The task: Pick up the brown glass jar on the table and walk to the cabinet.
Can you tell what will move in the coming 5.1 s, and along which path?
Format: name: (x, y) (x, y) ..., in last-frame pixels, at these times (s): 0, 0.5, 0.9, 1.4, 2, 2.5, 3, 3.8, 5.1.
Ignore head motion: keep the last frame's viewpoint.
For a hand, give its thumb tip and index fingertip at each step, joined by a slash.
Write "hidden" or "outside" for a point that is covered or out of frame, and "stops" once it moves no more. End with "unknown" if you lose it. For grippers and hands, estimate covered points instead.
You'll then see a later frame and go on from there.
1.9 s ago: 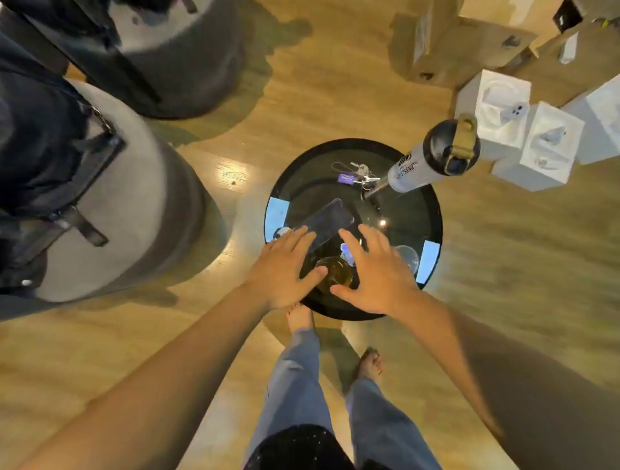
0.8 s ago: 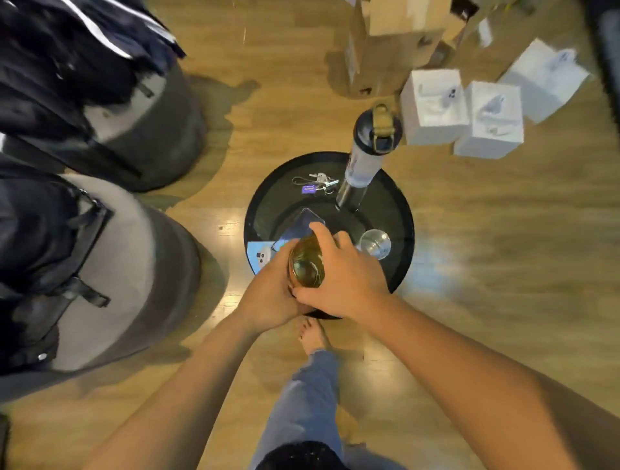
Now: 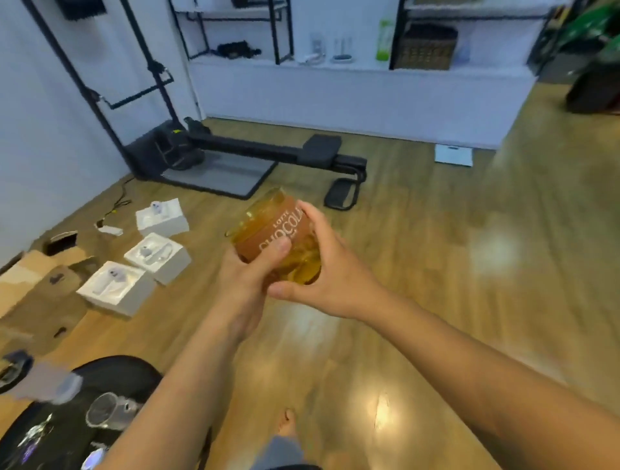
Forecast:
brown glass jar with label: (278, 239) (488, 203) (561, 171) outside outside (586, 58) (528, 45) (477, 31) (378, 18)
left hand: (310, 251)/(292, 219) (486, 193)/(467, 190) (567, 159)/(550, 167) outside outside (594, 49)/(577, 56) (530, 39)/(517, 48) (472, 17)/(481, 27) (382, 15)/(367, 17)
right hand: (276, 280)/(304, 197) (491, 215)/(513, 178) (589, 154)/(592, 155) outside outside (595, 43)/(589, 50) (527, 28)/(518, 39) (471, 20)/(467, 30) (375, 15)/(362, 19)

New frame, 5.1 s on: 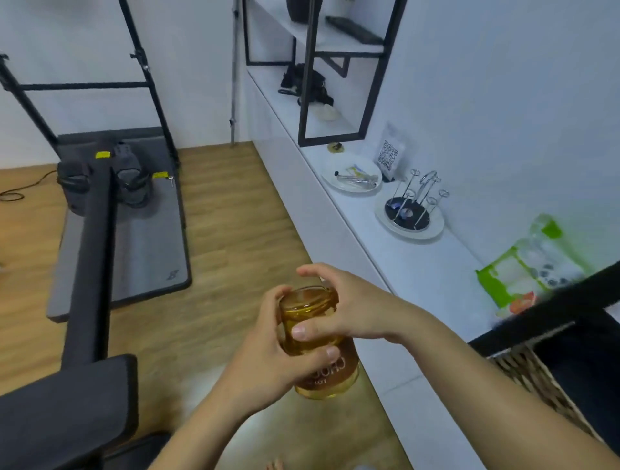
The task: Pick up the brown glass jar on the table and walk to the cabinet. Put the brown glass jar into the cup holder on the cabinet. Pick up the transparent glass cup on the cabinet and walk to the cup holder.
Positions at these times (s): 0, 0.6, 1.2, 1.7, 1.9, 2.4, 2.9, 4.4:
brown glass jar with label: (318, 341) (287, 183) (379, 136) (411, 146) (409, 162) (400, 176) (401, 177) hidden
left hand: (337, 356)/(298, 285) (297, 183)/(276, 163) (374, 142)/(378, 133) (402, 145)/(412, 136) (400, 158)/(410, 148) (400, 175)/(409, 169) (400, 175)/(408, 171) (452, 315)/(519, 325)
right hand: (293, 333)/(290, 269) (272, 172)/(272, 167) (368, 130)/(384, 126) (398, 149)/(420, 141) (398, 164)/(417, 155) (396, 186)/(407, 178) (393, 182)/(408, 177) (470, 378)/(530, 421)

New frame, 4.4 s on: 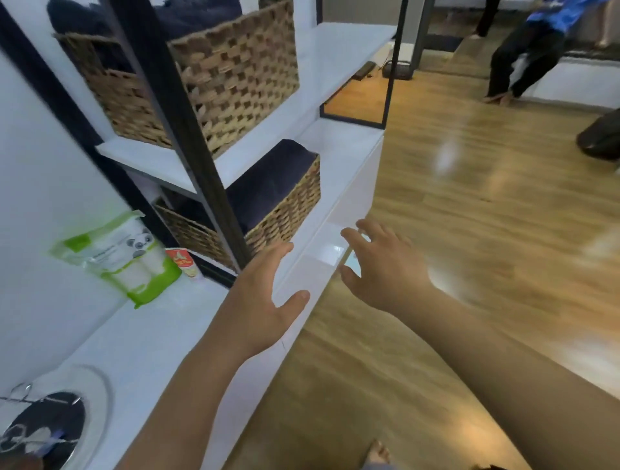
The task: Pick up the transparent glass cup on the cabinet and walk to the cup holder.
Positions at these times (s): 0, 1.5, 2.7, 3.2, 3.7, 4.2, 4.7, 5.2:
yellowish transparent glass cup: hidden (322, 19) (282, 34) (288, 33) (352, 14) (395, 47) (473, 287) outside
left hand: (310, 286)/(294, 236) (391, 75)/(381, 58) (293, 41)/(260, 48) (299, 44)/(265, 46) (356, 26)/(322, 21) (410, 20)/(376, 35) (552, 245)/(507, 401) outside
right hand: (339, 263)/(345, 225) (421, 58)/(422, 36) (282, 65)/(277, 59) (289, 61)/(283, 58) (355, 45)/(337, 30) (410, 71)/(363, 54) (472, 249)/(414, 331) outside

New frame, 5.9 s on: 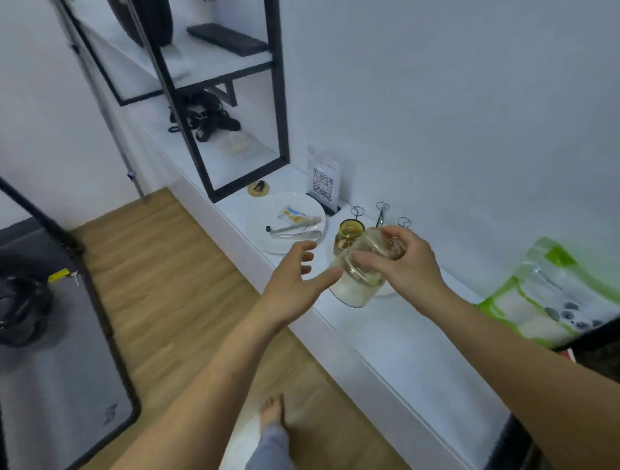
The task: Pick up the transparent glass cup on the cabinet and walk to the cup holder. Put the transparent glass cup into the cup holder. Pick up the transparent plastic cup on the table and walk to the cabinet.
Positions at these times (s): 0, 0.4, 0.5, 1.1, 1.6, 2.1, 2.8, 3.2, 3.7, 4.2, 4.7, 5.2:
yellowish transparent glass cup: (366, 266) (414, 218) (410, 221) (396, 245) (400, 246) (400, 246) hidden hidden hidden hidden hidden hidden
left hand: (344, 260)/(324, 238) (384, 203)/(381, 194) (389, 200)/(388, 194) (381, 215)/(381, 214) (399, 186)/(401, 178) (491, 256)/(506, 242) unknown
right hand: (359, 251)/(377, 229) (401, 214)/(432, 203) (399, 218)/(430, 207) (383, 251)/(407, 239) (402, 217)/(434, 200) (504, 278)/(556, 261) unknown

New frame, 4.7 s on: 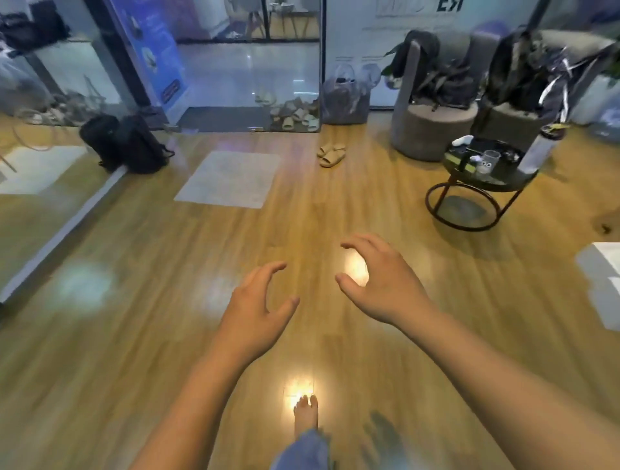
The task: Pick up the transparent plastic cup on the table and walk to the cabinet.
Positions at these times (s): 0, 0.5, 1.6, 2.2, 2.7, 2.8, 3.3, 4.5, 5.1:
clear plastic cup with cartoon print: (488, 162) (488, 162) (488, 162) (488, 162) (482, 160) (484, 158) (509, 103) (449, 106) (445, 307)
left hand: (297, 292)/(288, 259) (410, 148)/(410, 127) (468, 100)/(469, 95) (465, 121)/(464, 119) (474, 130)/(473, 131) (475, 127)/(474, 128) (501, 104)/(497, 113) (449, 88)/(449, 116) (503, 307)/(414, 334)
right hand: (337, 274)/(340, 244) (434, 156)/(443, 146) (483, 110)/(501, 100) (479, 157)/(491, 151) (476, 164)/(485, 160) (478, 161)/(486, 159) (501, 103)/(518, 107) (456, 70)/(470, 102) (413, 274)/(420, 337)

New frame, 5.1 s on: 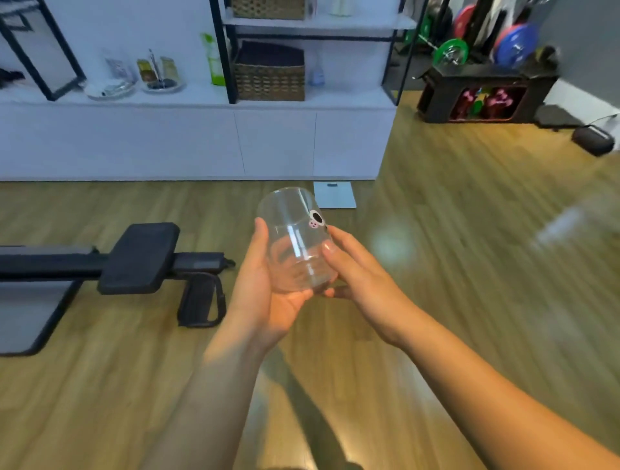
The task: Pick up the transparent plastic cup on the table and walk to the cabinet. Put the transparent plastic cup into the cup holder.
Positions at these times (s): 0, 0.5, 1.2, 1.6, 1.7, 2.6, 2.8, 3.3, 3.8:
clear plastic cup with cartoon print: (295, 240) (305, 122) (276, 46) (215, 52) (194, 50) (111, 19) (107, 18) (92, 27) (119, 26)
left hand: (270, 216)/(319, 226) (315, 102)/(309, 116) (269, 41)/(271, 48) (211, 38)/(209, 44) (190, 37)/(190, 47) (101, 8)/(104, 16) (96, 8)/(101, 18) (89, 10)/(89, 18) (97, 13)/(99, 19)
right hand: (325, 235)/(317, 220) (310, 134)/(314, 106) (276, 17)/(287, 10) (204, 27)/(205, 20) (186, 24)/(185, 22) outside (100, 0)/(105, 0) (95, 29)/(83, 13) (118, 30)/(116, 14)

